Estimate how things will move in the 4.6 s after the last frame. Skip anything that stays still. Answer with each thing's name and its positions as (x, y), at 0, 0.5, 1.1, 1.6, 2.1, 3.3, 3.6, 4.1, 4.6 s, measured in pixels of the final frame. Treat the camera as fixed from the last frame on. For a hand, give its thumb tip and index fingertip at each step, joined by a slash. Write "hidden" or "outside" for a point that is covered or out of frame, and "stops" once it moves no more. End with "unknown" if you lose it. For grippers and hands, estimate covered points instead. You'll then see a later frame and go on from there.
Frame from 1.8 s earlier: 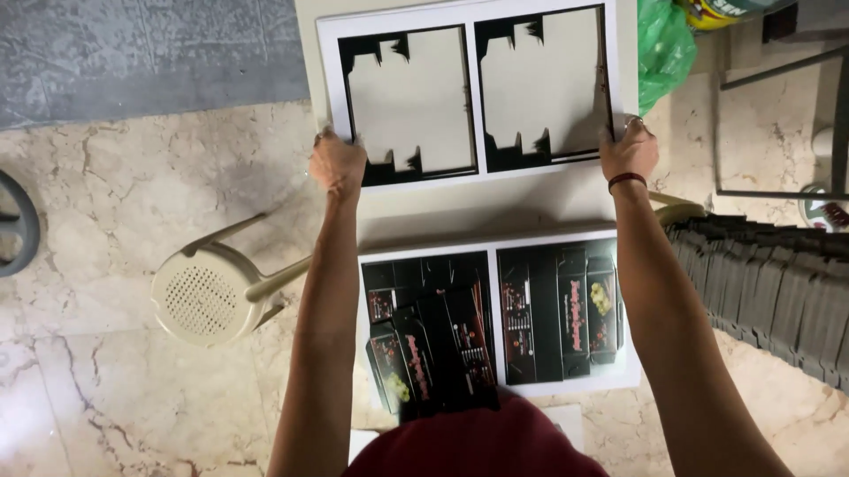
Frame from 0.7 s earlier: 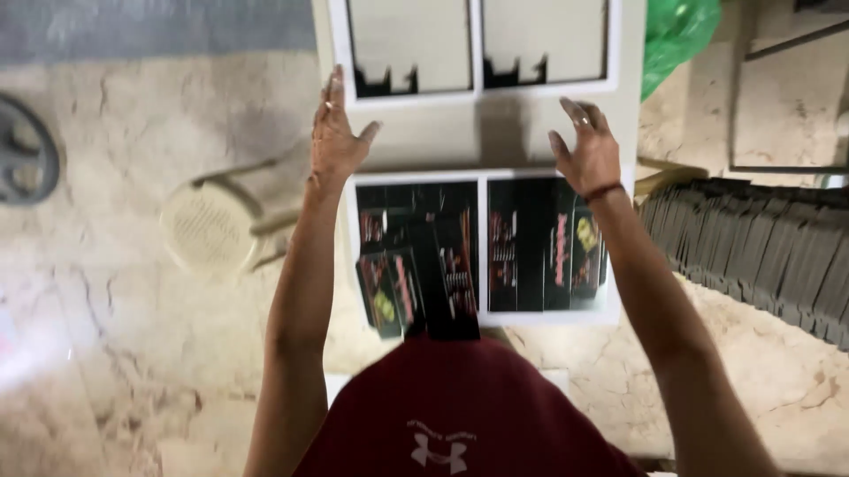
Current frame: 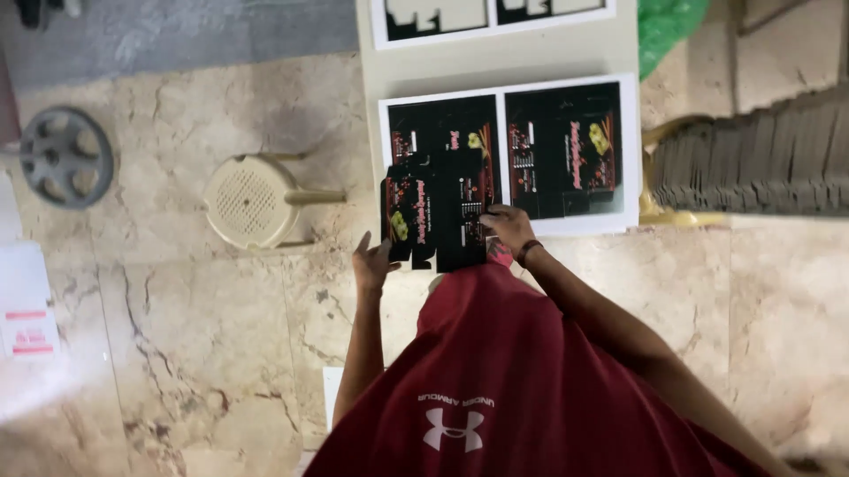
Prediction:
black printed flat box blanks: (438, 212) (430, 199) outside outside outside outside stops
white-bordered sheets with two black box prints: (504, 159) (504, 159) (504, 159) (504, 159) (504, 159) (489, 149) (487, 147) (492, 142) (497, 157)
left hand: (387, 239)/(366, 233) (388, 242)/(379, 223) outside/(818, 130) outside (844, 100)/outside (405, 214)/(391, 206) (408, 214)/(394, 207) (386, 211)/(382, 200) (388, 209)/(375, 201)
right hand: (476, 219)/(484, 208) (475, 205)/(476, 188) outside outside outside (607, 191)/(616, 196) (607, 196)/(622, 197) (601, 174)/(616, 182) (608, 195)/(609, 200)

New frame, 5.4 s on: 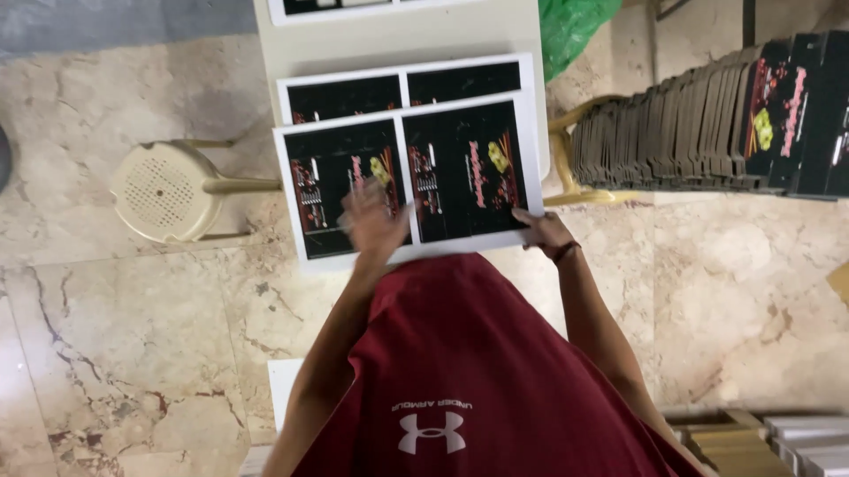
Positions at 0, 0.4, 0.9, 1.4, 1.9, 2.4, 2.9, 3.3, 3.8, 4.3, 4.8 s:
white-bordered sheets with two black box prints: (407, 182) (404, 172) (407, 164) (409, 163) (418, 158) (415, 162) (414, 151) (412, 147) (407, 149) (408, 150) (420, 153)
left hand: (417, 203)/(378, 188) (506, 196)/(467, 144) (493, 202)/(472, 140) (493, 201)/(472, 141) (484, 237)/(492, 183) (480, 221)/(508, 195) (469, 211)/(496, 195) (483, 199)/(496, 172) (482, 180)/(496, 158) (485, 160)/(503, 137) (473, 192)/(499, 156)
right hand: (511, 211)/(517, 215) (506, 214)/(513, 221) (494, 210)/(520, 209) (498, 214)/(511, 215) (525, 201)/(519, 219) (491, 207)/(522, 211) (490, 207)/(505, 214) (513, 157)/(517, 174) (485, 144)/(515, 155) (504, 110)/(505, 117) (517, 120)/(534, 117)

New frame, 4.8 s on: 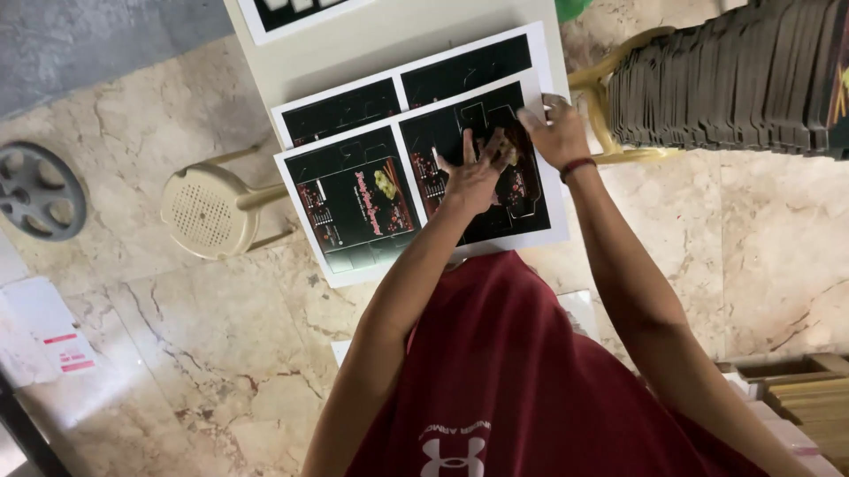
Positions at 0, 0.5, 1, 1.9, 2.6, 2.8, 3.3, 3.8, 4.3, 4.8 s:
left hand: (484, 195)/(509, 151) (438, 218)/(491, 181) (443, 192)/(504, 178) (469, 239)/(493, 207) (483, 210)/(498, 194) (504, 227)/(512, 161) (510, 221)/(517, 158) (489, 188)/(484, 148) (502, 185)/(507, 148) (510, 227)/(519, 149)
right hand: (524, 111)/(544, 101) (469, 244)/(468, 238) (438, 252)/(431, 252) (519, 228)/(507, 234) (494, 223)/(506, 229) (498, 230)/(494, 232) (493, 232)/(488, 252) (505, 222)/(498, 237) (495, 231)/(489, 239) (503, 226)/(495, 230)

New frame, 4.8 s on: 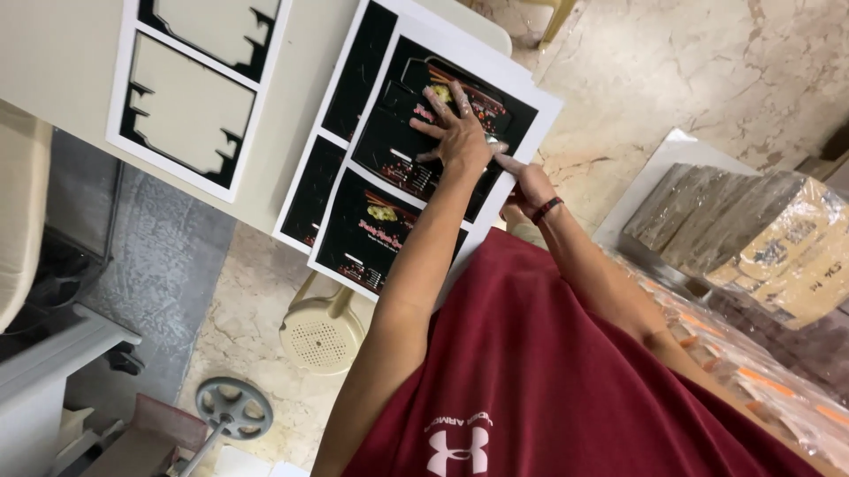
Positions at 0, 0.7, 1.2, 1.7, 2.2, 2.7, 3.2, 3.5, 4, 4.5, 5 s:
left hand: (506, 149)/(448, 83) (485, 150)/(458, 86) (485, 152)/(459, 92) (488, 150)/(458, 88) (454, 164)/(463, 117) (401, 172)/(402, 145) (316, 210)/(296, 194) (326, 221)/(307, 200) (413, 301)/(393, 248) (405, 288)/(398, 236) (397, 274)/(400, 234)
right hand: (495, 154)/(492, 164) (491, 155)/(494, 167) (486, 156)/(491, 170) (483, 149)/(494, 174) (524, 135)/(521, 148) (518, 159)/(517, 169) (436, 248)/(452, 242) (421, 277)/(425, 276) (411, 300)/(415, 308) (403, 308)/(406, 317) (421, 295)/(424, 294)

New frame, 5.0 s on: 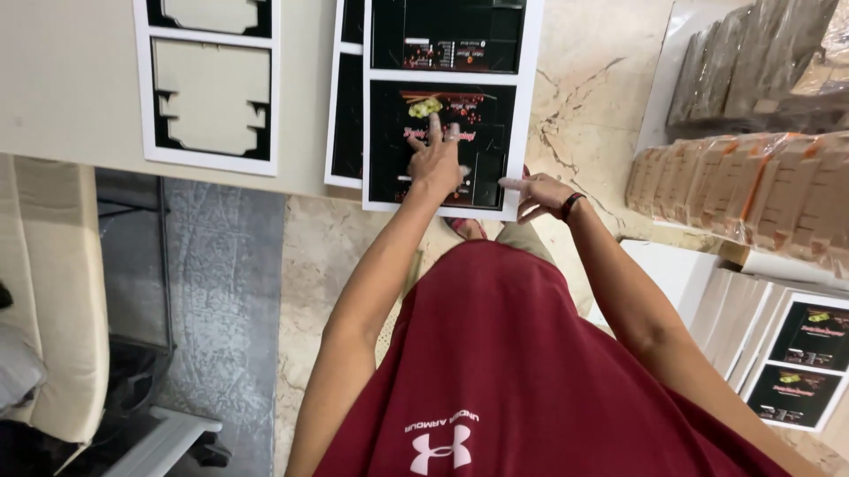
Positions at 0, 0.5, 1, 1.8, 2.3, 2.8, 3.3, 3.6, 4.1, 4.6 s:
white-bordered sheets with two black box prints: (443, 77) (442, 82) (442, 79) (441, 77) (434, 63) (450, 73) (492, 99) (529, 100) (503, 48) (445, 83)
left hand: (465, 170)/(454, 127) (496, 134)/(444, 91) (481, 156)/(483, 106) (484, 151)/(483, 107) (479, 155)/(478, 120) (399, 76)/(380, 44) (435, 66)/(425, 63) (474, 93)/(464, 84) (501, 161)/(500, 151) (545, 136)/(541, 127)
right hand: (498, 182)/(500, 192) (498, 151)/(510, 167) (490, 133)/(499, 147) (488, 134)/(515, 149) (460, 108)/(469, 106) (511, 57)/(529, 77) (546, 76)/(547, 73) (597, 69)/(595, 69) outside outside

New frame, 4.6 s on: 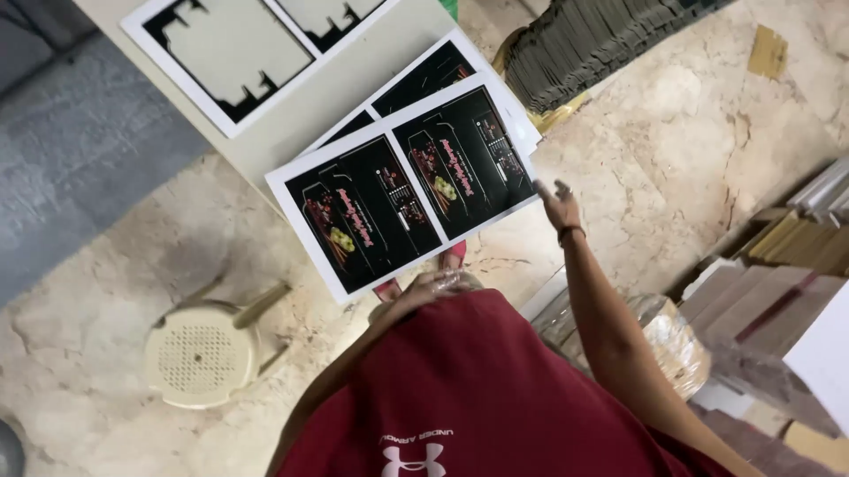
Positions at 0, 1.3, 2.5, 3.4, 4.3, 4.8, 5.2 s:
white-bordered sheets with two black box prints: (417, 186) (443, 133) (443, 150) (447, 144) (480, 141) (507, 121) (475, 131)
black printed flat box blanks: hidden hidden hidden hidden (474, 123) (486, 116) (611, 91)
left hand: (455, 276)/(455, 268) (482, 188)/(481, 129) (469, 185)/(504, 167) (466, 178)/(488, 147) (537, 171)/(528, 159) (540, 169)/(518, 166) (546, 171)/(525, 154)
right hand: (534, 179)/(556, 181) (506, 169)/(491, 205) (484, 183)/(485, 198) (487, 180)/(487, 193) (526, 153)/(513, 163) (515, 133)/(512, 143) (647, 97)/(643, 104)

